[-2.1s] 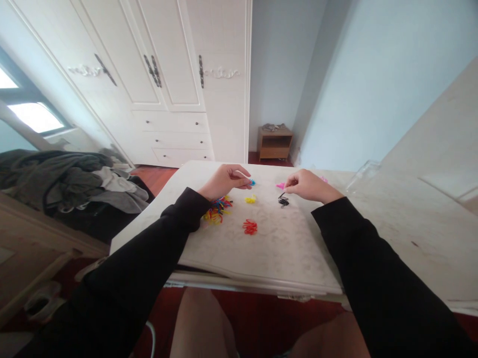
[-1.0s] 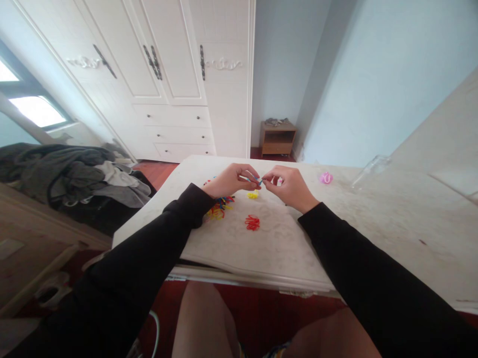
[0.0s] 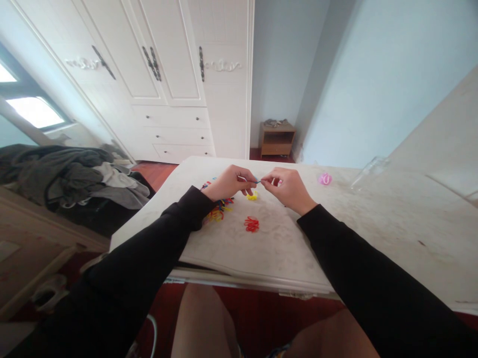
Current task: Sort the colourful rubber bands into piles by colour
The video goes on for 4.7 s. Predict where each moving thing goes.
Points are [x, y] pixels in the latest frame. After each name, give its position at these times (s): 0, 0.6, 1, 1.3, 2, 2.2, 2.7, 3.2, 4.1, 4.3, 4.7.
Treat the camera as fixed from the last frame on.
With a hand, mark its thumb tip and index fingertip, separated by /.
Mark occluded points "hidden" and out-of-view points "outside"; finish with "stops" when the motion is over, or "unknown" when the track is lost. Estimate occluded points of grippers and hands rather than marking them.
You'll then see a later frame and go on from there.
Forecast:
blue rubber band: [258, 181] [259, 170] [261, 177] [258, 178] hidden hidden hidden hidden hidden hidden hidden
pink rubber band: hidden hidden hidden hidden [261, 176] [260, 174] [260, 173] [292, 161] [285, 177] hidden hidden
left hand: [263, 187]/[255, 187] [250, 175]/[245, 176] [248, 176]/[247, 177] [253, 178]/[250, 172] [265, 178]/[263, 175] [263, 172]/[259, 175] [257, 173]/[250, 175] [250, 164]/[244, 168] [205, 188]/[209, 186] [202, 202]/[210, 194] [211, 199]/[215, 196]
right hand: [263, 182]/[262, 185] [276, 171]/[275, 177] [267, 176]/[266, 181] [266, 181]/[263, 184] [257, 180]/[259, 186] [262, 175]/[263, 179] [269, 172]/[270, 177] [293, 164]/[292, 168] [289, 176]/[285, 177] [286, 177]/[282, 177] [282, 180]/[278, 180]

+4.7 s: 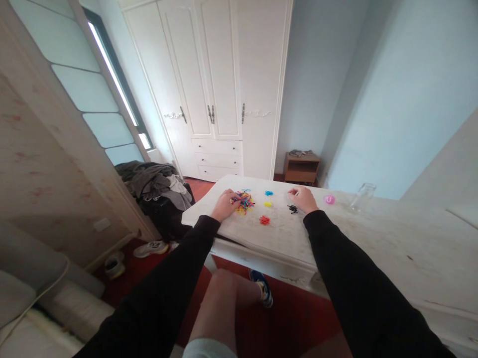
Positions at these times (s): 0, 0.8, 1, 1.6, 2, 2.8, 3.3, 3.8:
black rubber band: hidden hidden hidden [259, 193] [275, 189] stops
left hand: [239, 202]/[241, 200] [236, 196]/[238, 197] [237, 197]/[238, 198] [260, 192]/[260, 194] [278, 190]/[275, 191] [273, 189]/[275, 190] [277, 191]/[278, 189] [276, 191]/[276, 193]
right hand: [291, 195]/[288, 196] [287, 196]/[284, 197] [283, 196]/[281, 197] [270, 195]/[270, 194] [276, 191]/[276, 192] stops

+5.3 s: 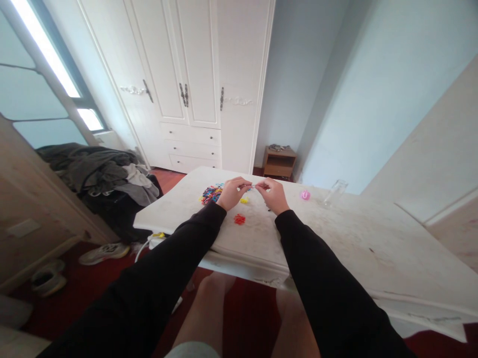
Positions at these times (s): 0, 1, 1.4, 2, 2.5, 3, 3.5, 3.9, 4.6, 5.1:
black rubber band: [253, 186] [265, 179] [270, 201] hidden hidden hidden hidden hidden hidden hidden
red rubber band: hidden hidden hidden hidden hidden hidden hidden [245, 184] [257, 184] [256, 186]
right hand: [256, 186]/[257, 189] [269, 183]/[268, 184] [274, 202]/[273, 202] [257, 190]/[258, 193] [258, 189]/[259, 192] [264, 184]/[264, 188] [258, 185]/[257, 189] [264, 185]/[263, 187] stops

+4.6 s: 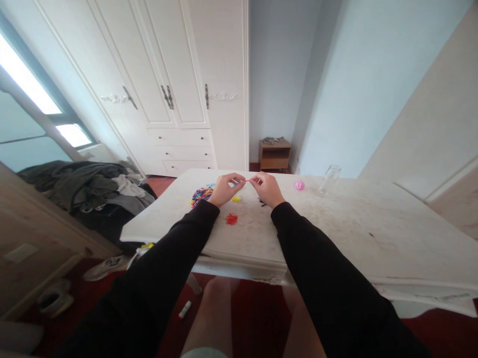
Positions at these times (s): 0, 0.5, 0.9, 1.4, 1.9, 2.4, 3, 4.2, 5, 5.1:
red rubber band: [247, 180] [246, 182] [253, 180] [233, 213] hidden hidden hidden hidden hidden hidden
left hand: [245, 182]/[245, 182] [241, 182]/[242, 184] [240, 181]/[241, 183] [237, 176]/[238, 179] [228, 172]/[229, 174] [195, 187]/[198, 187] [199, 189]/[201, 189] stops
right hand: [250, 181]/[250, 184] [252, 181]/[252, 185] [258, 175]/[258, 180] [235, 214]/[235, 215] [237, 202]/[240, 204] [241, 200]/[242, 203] [242, 198]/[244, 202] [242, 201]/[247, 205] stops

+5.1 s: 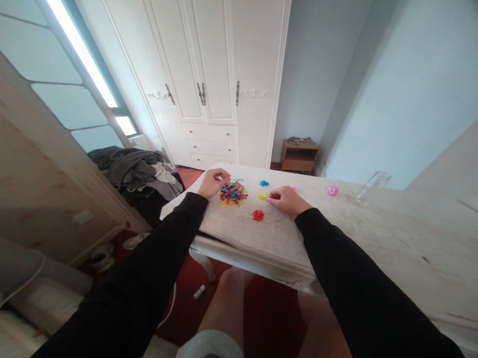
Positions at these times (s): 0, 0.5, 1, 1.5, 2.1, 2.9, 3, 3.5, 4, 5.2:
black rubber band: hidden hidden hidden hidden hidden [285, 180] [284, 182] [284, 182] [286, 182] [295, 179]
left hand: [229, 179]/[228, 180] [229, 178]/[228, 179] [230, 181]/[228, 181] [224, 187]/[229, 186] [226, 185]/[228, 182] [279, 181]/[282, 179] [277, 183]/[281, 181] [278, 185]/[282, 182] stops
right hand: [268, 200]/[272, 205] [268, 201]/[271, 205] [268, 201]/[272, 205] [268, 201]/[271, 205] [269, 199]/[270, 203] [286, 187]/[289, 185] [284, 188]/[286, 185] [287, 185]/[288, 189] [287, 184]/[288, 189] [300, 182]/[301, 189]

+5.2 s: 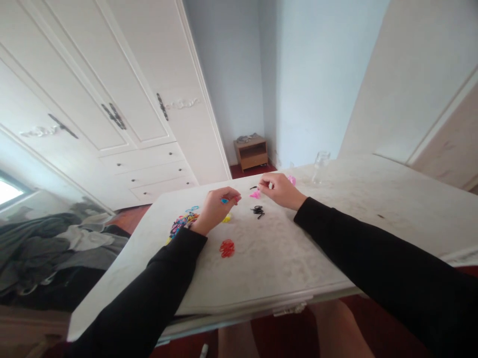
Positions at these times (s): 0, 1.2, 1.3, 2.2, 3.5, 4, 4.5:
left hand: [238, 199]/[240, 199] [249, 205]/[245, 201] [249, 205]/[245, 204] [249, 202]/[249, 203] [251, 200]/[248, 201] [247, 196]/[243, 198] [247, 197]/[242, 199]
right hand: [259, 189]/[263, 195] [247, 207]/[250, 209] [248, 207]/[249, 209] [253, 202]/[253, 206] [254, 204]/[253, 206] [247, 206]/[252, 202] [248, 200]/[252, 204]

